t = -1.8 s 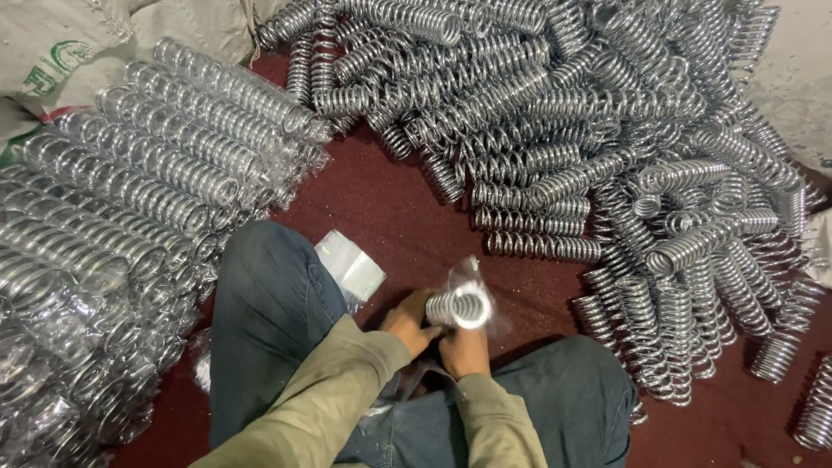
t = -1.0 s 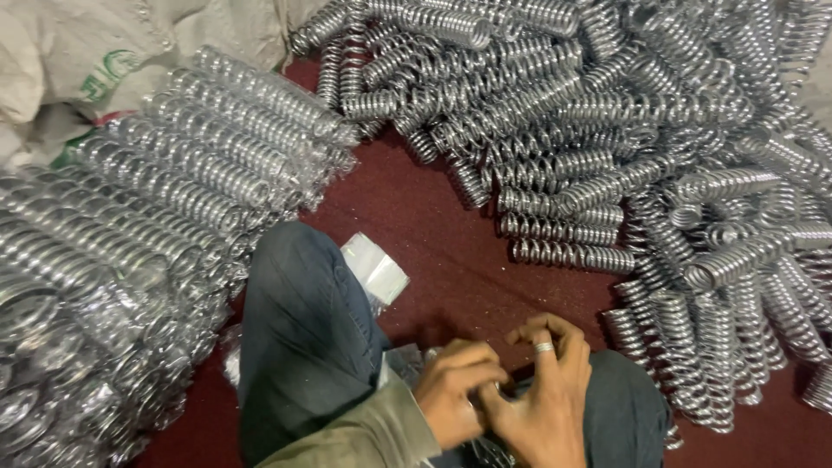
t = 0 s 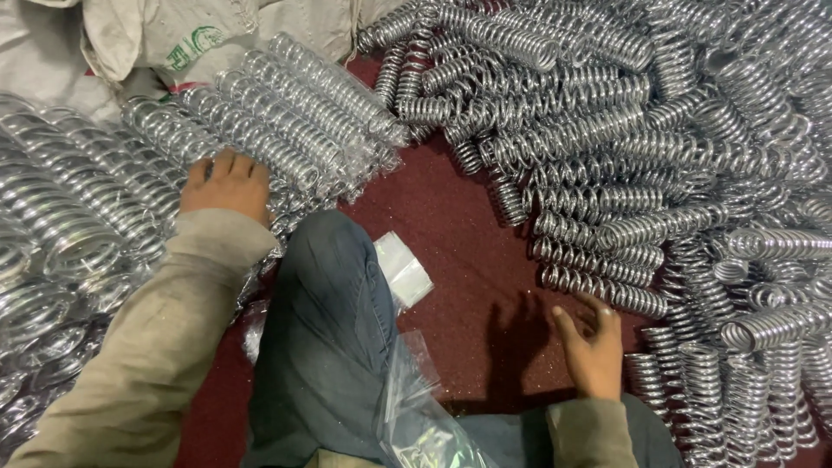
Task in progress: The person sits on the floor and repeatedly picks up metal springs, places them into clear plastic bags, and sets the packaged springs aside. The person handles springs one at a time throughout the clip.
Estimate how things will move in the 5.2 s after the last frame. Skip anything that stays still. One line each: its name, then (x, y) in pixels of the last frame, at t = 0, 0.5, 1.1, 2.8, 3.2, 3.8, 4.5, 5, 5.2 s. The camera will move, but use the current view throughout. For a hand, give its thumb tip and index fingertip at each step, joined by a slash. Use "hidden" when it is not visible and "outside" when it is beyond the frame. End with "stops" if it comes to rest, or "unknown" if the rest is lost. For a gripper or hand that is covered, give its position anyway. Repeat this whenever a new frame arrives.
metal spring in clear bag: (195, 153) (212, 166) stops
chrome coil spring: (603, 290) (561, 309) (510, 327) (511, 325) (524, 301) (529, 378) (266, 104) (229, 142) (229, 142)
chrome coil spring: (654, 226) (654, 226) (654, 226) (654, 226) (654, 226) (654, 226) (654, 226) (654, 226) (681, 233)
clear plastic bag: (422, 409) (422, 409) (478, 369) (535, 314) (537, 295) (544, 383) (266, 104) (229, 142) (229, 142)
left hand: (267, 216)/(260, 170) (391, 326)/(374, 289) (451, 329)/(443, 320) (473, 310)/(477, 305) (502, 345)/(496, 315) (537, 387)/(544, 394) (316, 183)/(325, 134) (390, 254)/(379, 237) (383, 244)/(372, 247)
right hand: (555, 311)/(576, 297) (517, 306)/(540, 311) (509, 313)/(507, 287) (511, 335)/(521, 317) (492, 362)/(503, 332) (539, 391)/(555, 370) (533, 388)/(542, 384) (621, 220)/(656, 264) (627, 232)/(647, 252)

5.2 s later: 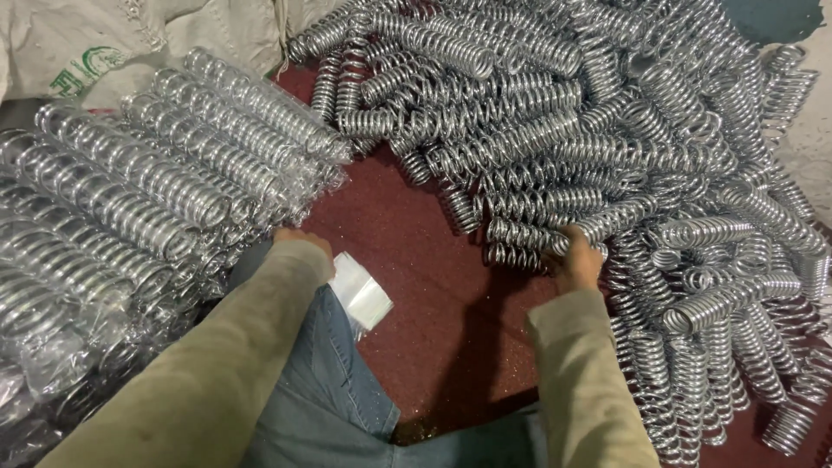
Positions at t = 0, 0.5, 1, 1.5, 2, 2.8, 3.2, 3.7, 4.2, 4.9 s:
chrome coil spring: (605, 224) (482, 354) (454, 341) (457, 355) (457, 355) (446, 343) (455, 355) (425, 345) (433, 435) (177, 115)
clear plastic bag: hidden hidden (349, 243) (447, 450) (424, 463) (441, 338) (456, 344) (425, 346) (437, 444) (177, 115)
left hand: (327, 258)/(316, 263) (346, 288)/(323, 253) (334, 235)/(330, 213) (432, 409)/(435, 367) (421, 401)/(428, 434) (418, 319)/(414, 326) (414, 358)/(430, 324) (427, 407)/(403, 348) (476, 457)/(465, 449) (274, 198)/(262, 152)
right hand: (560, 225)/(580, 242) (424, 364)/(443, 337) (416, 349)/(432, 342) (495, 407)/(483, 409) (464, 415)/(459, 420) (448, 350)/(446, 339) (444, 386)/(444, 372) (417, 418)/(441, 364) (456, 441)/(466, 416) (475, 385)/(486, 358)

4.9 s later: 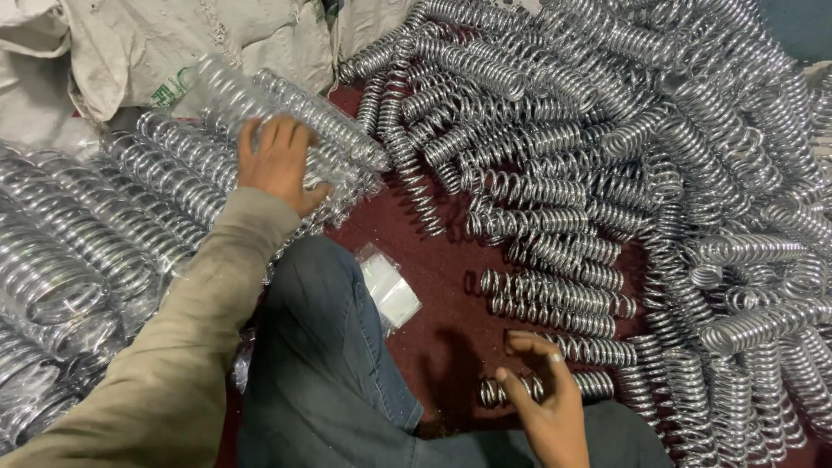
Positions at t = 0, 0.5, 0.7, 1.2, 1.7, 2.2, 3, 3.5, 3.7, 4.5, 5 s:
chrome coil spring: (254, 117) (238, 149) stops
chrome coil spring: (559, 291) (543, 301) (494, 326) (467, 351) (484, 356) (484, 356) (475, 369) (471, 361) (477, 337) (465, 311) (459, 325)
clear plastic bag: (254, 117) (238, 149) stops
clear plastic bag: hidden hidden hidden (449, 305) (475, 441) (512, 417) (472, 386) (474, 395) (457, 347) (471, 305) (462, 322)
left hand: (326, 191)/(319, 150) (359, 260)/(349, 262) (360, 256)/(356, 252) (441, 298)/(428, 291) (484, 425)/(482, 420) (474, 352)/(476, 361) (439, 360)/(445, 361) (426, 352)/(439, 354) (451, 380)/(436, 353) (463, 374)/(444, 343) (471, 415)/(484, 408)
right hand: (501, 368)/(513, 345) (481, 292)/(520, 276) (490, 311)/(504, 288) (471, 343)/(485, 318) (497, 417)/(503, 431) (520, 367)/(512, 367) (487, 341)/(483, 348) (464, 355)/(472, 340) (454, 355)/(475, 334) (438, 404)/(469, 343) (438, 429)/(440, 421)

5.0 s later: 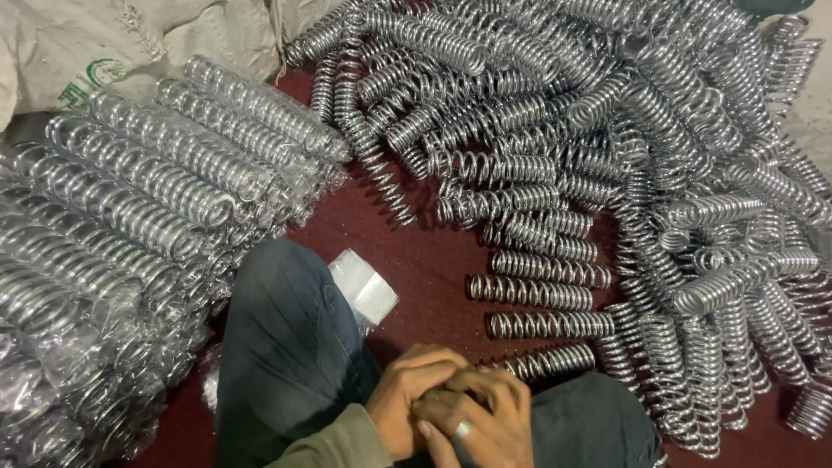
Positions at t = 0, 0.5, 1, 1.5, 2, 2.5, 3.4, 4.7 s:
chrome coil spring: (436, 307) (428, 329) (210, 126) (191, 114) stops
chrome coil spring: (530, 292) (530, 292) (526, 293) (490, 297) (427, 292) (431, 306) (443, 302) (419, 372)
clear plastic bag: (437, 304) (427, 329) (209, 126) (191, 114) stops
clear plastic bag: hidden hidden hidden hidden (340, 217) (377, 436) (419, 316) (398, 380)
left hand: (457, 395)/(469, 387) (447, 360)/(445, 317) (287, 171)/(264, 134) (318, 234)/(316, 230) (329, 204)/(326, 181) (416, 353)/(431, 348) (436, 286)/(433, 297) (449, 367)/(463, 344)
right hand: (423, 414)/(424, 406) (461, 388)/(481, 353) (465, 306)/(502, 287) (509, 277)/(502, 282) (435, 270)/(454, 271) (477, 342)/(472, 345) (454, 292)/(455, 297) (427, 379)/(424, 376)

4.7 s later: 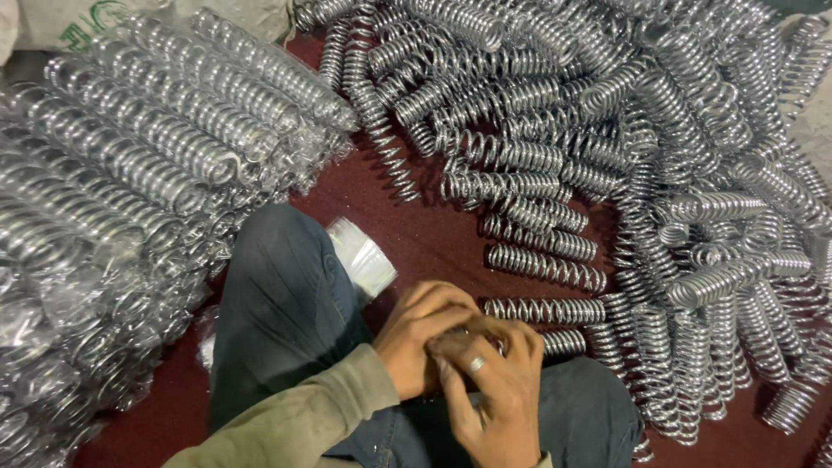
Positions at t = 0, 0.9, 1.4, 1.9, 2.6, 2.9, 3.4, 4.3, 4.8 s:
chrome coil spring: (449, 344) (266, 50) (247, 47) (251, 65) stops
chrome coil spring: (545, 311) (545, 311) (535, 309) (433, 300) (430, 296) (438, 317) stops
clear plastic bag: (449, 344) (265, 49) (246, 47) (251, 65) stops
clear plastic bag: hidden hidden hidden hidden (356, 201) (427, 306) (440, 419) (426, 312) (433, 300)
left hand: (462, 346)/(478, 324) (331, 118)/(324, 58) (309, 178)/(353, 98) (329, 223)/(329, 199) (376, 178)/(364, 180) (434, 292)/(435, 264) (456, 385)/(456, 395) (400, 301)/(394, 286) (408, 253)/(411, 259)
right hand: (445, 355)/(442, 351) (497, 315)/(498, 306) (481, 298)/(510, 289) (424, 274)/(432, 277) (429, 271)/(451, 269) (464, 298)/(466, 300) (505, 376)/(499, 380) (438, 315)/(438, 306) (484, 288)/(475, 286)

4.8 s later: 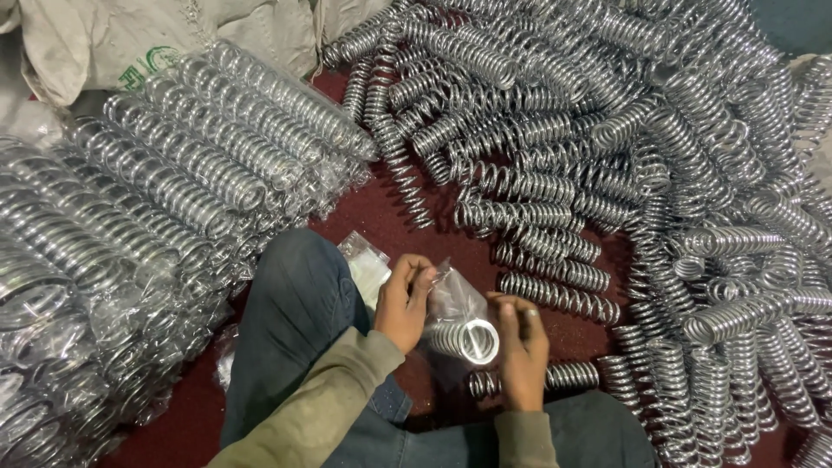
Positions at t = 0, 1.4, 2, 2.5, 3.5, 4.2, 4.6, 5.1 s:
chrome coil spring: (463, 341) (457, 310) (471, 330) (465, 334) (461, 332) (477, 365) (479, 376) (101, 158)
clear plastic bag: (455, 319) (445, 342) (454, 334) (475, 332) (460, 332) (480, 371) (478, 376) (103, 157)
left hand: (432, 272)/(434, 277) (443, 273)/(440, 285) (460, 266)/(462, 279) (426, 316)/(420, 317) (465, 401)/(446, 332) (488, 381)/(520, 376) (492, 398)/(487, 361) (223, 250)/(190, 176)
right hand: (505, 309)/(496, 306) (496, 315)/(500, 314) (508, 314)/(512, 310) (465, 342)/(471, 325) (455, 397)/(472, 346) (494, 390)/(518, 358) (491, 372)/(505, 322) (475, 416)/(482, 371)

